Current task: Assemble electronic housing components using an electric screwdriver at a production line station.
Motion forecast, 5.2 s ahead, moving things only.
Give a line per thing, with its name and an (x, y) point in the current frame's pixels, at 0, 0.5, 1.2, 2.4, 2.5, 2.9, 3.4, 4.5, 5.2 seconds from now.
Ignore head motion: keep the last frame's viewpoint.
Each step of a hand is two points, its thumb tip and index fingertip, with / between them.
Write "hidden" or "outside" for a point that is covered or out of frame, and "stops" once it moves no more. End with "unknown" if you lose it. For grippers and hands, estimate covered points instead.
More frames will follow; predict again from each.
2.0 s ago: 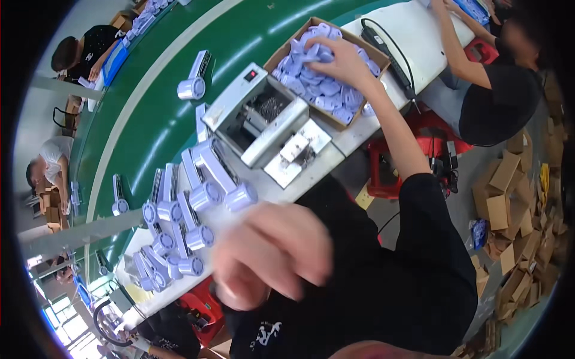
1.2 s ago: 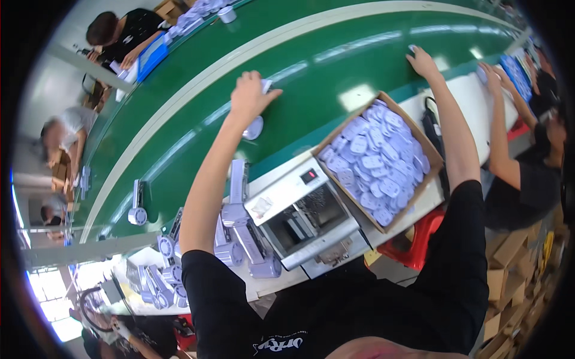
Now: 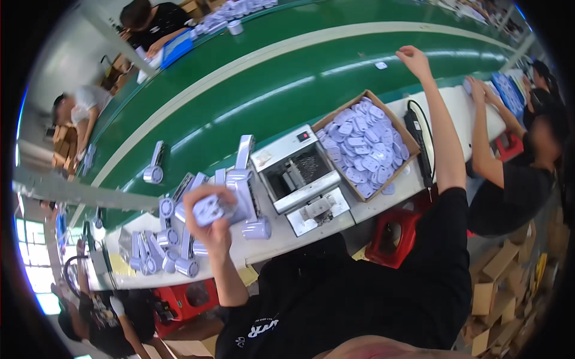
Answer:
lavender handheld fan housing: (225, 207) (241, 227) (289, 255) (284, 244) (279, 245) stops
black electric screwdriver: (418, 139) (418, 139) (418, 139) (420, 205) (387, 201) (366, 189) (365, 195) (283, 236) (251, 257)
small lavender end cap: (381, 66) (390, 60) (292, 253) (282, 232) (279, 232) (283, 234) (283, 235) (293, 228) (292, 229)
left hand: (223, 216)/(211, 187) (243, 234)/(230, 209) (317, 278)/(306, 228) (287, 247)/(279, 226) (285, 245)/(277, 225) (289, 245)/(281, 226) (289, 247)/(281, 225) (302, 240)/(287, 220) (301, 240)/(285, 222)
right hand: (398, 51)/(402, 50) (383, 58)/(383, 53) (323, 269)/(309, 250) (452, 234)/(386, 204) (416, 235)/(350, 200) (386, 226)/(335, 193) (386, 234)/(334, 198) (364, 266)/(237, 248) (277, 314)/(223, 244)

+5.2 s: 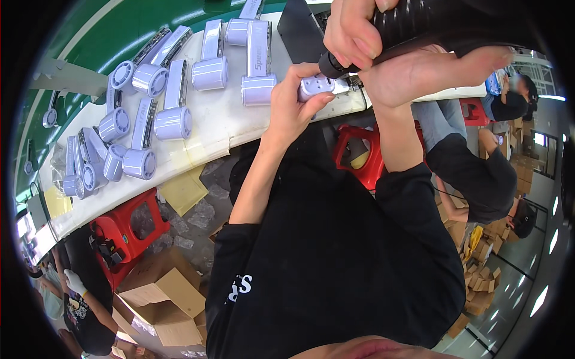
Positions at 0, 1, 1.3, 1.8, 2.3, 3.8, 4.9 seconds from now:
lavender handheld fan housing: (313, 92) (308, 92) (312, 95) (313, 94) (312, 92) (195, 29) (309, 97)
lavender handheld fan housing: hidden hidden hidden hidden hidden (201, 11) (194, 29)
black electric screwdriver: (422, 27) (455, 58) (438, 55) (436, 53) (441, 57) (461, 73) (454, 24)
small lavender end cap: (317, 85) (312, 85) (312, 90) (314, 89) (313, 86) hidden (302, 91)
left hand: (337, 95)/(316, 71) (333, 103)/(314, 74) (332, 102)/(315, 78) (333, 100)/(315, 77) (331, 101)/(310, 72) (194, 42)/(192, 12) (329, 107)/(308, 74)
right hand: (539, 74)/outside (489, 110)/(429, 46) (468, 96)/(406, 48) (466, 89)/(404, 45) (467, 97)/(405, 47) (481, 116)/(436, 58) (491, 43)/(443, 6)

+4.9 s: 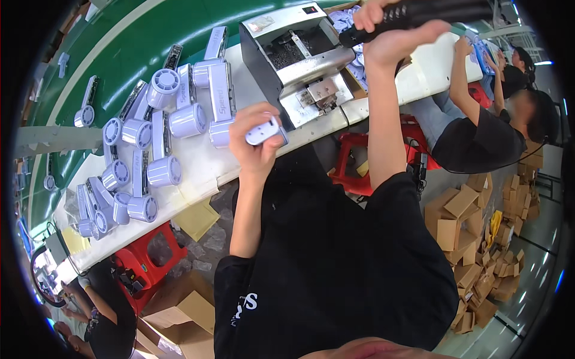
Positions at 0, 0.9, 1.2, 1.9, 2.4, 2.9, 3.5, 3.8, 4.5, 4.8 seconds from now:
lavender handheld fan housing: (270, 136) (273, 128) (274, 125) (286, 119) (288, 118) (288, 119) (291, 118) (289, 117) (203, 81) outside
black electric screwdriver: (418, 14) (409, 61) (420, 80) (361, 57) (336, 56) (354, 41) (361, 44) (367, 43) (451, 15) (362, 47)
small lavender end cap: (262, 132) (267, 124) (269, 121) (280, 119) (280, 119) (281, 120) (281, 120) (280, 118) hidden hidden
right hand: (465, 26)/outside (445, 98)/(368, 58) (456, 117)/(377, 70) (542, 148)/(324, 27) (534, 92)/(287, 38) (533, 57)/(301, 1) (493, 33)/(333, 18) outside/(309, 2) (416, 25)/(411, 16) (371, 71)/(382, 57)

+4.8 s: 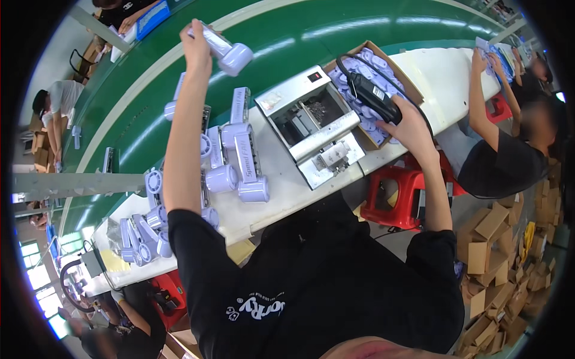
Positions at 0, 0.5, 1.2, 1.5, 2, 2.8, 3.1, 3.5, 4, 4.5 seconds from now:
lavender handheld fan housing: (224, 50) (232, 66) (232, 66) (232, 66) hidden hidden hidden hidden hidden hidden
lavender handheld fan housing: (173, 101) (188, 93) (254, 149) (294, 183) (300, 186) (297, 188) (297, 186) (300, 182) stops
black electric screwdriver: (374, 97) (415, 79) (435, 106) (334, 124) (380, 146) (403, 144) (425, 173) (331, 199) (285, 203) (315, 165)
small lavender end cap: hidden hidden (343, 167) (313, 192) (300, 193) (290, 191) (292, 190) (299, 182) stops
left hand: (198, 19)/(201, 22) (193, 80)/(182, 81) (283, 154)/(264, 113) (319, 227)/(304, 170) (330, 215)/(306, 168) (301, 203)/(293, 176) (305, 204)/(296, 176) (313, 193)/(299, 170) stops
right hand: (384, 120)/(393, 104) (391, 105)/(400, 105) (350, 152)/(371, 146) (309, 194)/(323, 177) (357, 185)/(343, 164) (431, 172)/(363, 137) (485, 210)/(403, 169) (489, 249)/(288, 189) (411, 255)/(243, 180) (454, 177)/(267, 169)

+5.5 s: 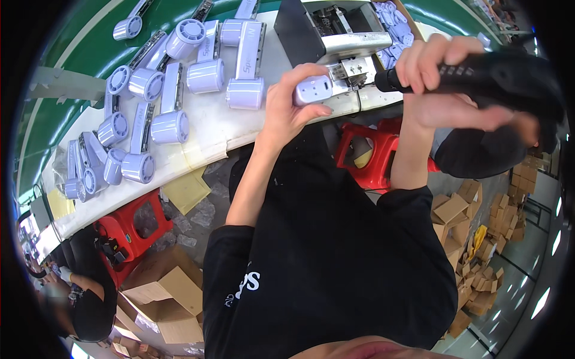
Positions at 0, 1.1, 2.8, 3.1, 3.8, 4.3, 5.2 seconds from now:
lavender handheld fan housing: (310, 94) (307, 98) hidden (311, 94) (312, 95) (310, 95) (168, 42)
black electric screwdriver: (476, 79) (453, 71) (460, 73) (467, 80) (442, 56) (441, 49) (449, 28)
right hand: (514, 152)/(453, 65) (479, 118)/(418, 54) (528, 199)/(449, 56) (527, 205)/(449, 65) unknown

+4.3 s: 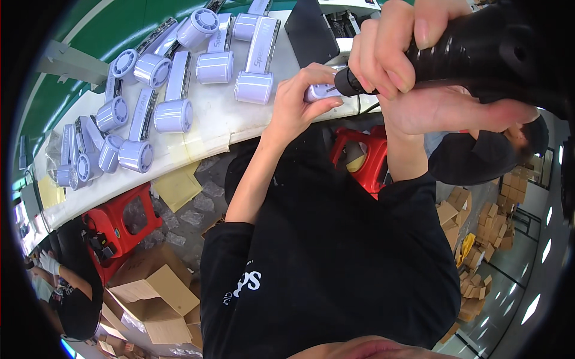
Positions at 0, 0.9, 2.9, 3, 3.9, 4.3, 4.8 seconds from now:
lavender handheld fan housing: (319, 93) (197, 18) outside outside hidden hidden hidden
lavender handheld fan housing: outside outside (286, 105) (286, 105) (313, 94) stops
black electric screwdriver: (458, 58) (454, 42) (381, 162) (382, 160) (466, 78) (451, 70) (485, 72)
small lavender end cap: hidden hidden (359, 89) (360, 90) (329, 83) (325, 87) (326, 88)
left hand: (346, 106)/(328, 81) outside (374, 117)/(354, 74) (374, 119)/(355, 75) (340, 91)/(334, 75) (343, 99)/(331, 76) (343, 102)/(331, 77)
right hand: (537, 124)/(442, 34) (431, 50)/(434, 54) (366, 105)/(382, 112) (368, 105)/(383, 112) (485, 112)/(434, 59) (477, 104)/(417, 57) (550, 168)/(502, 80)

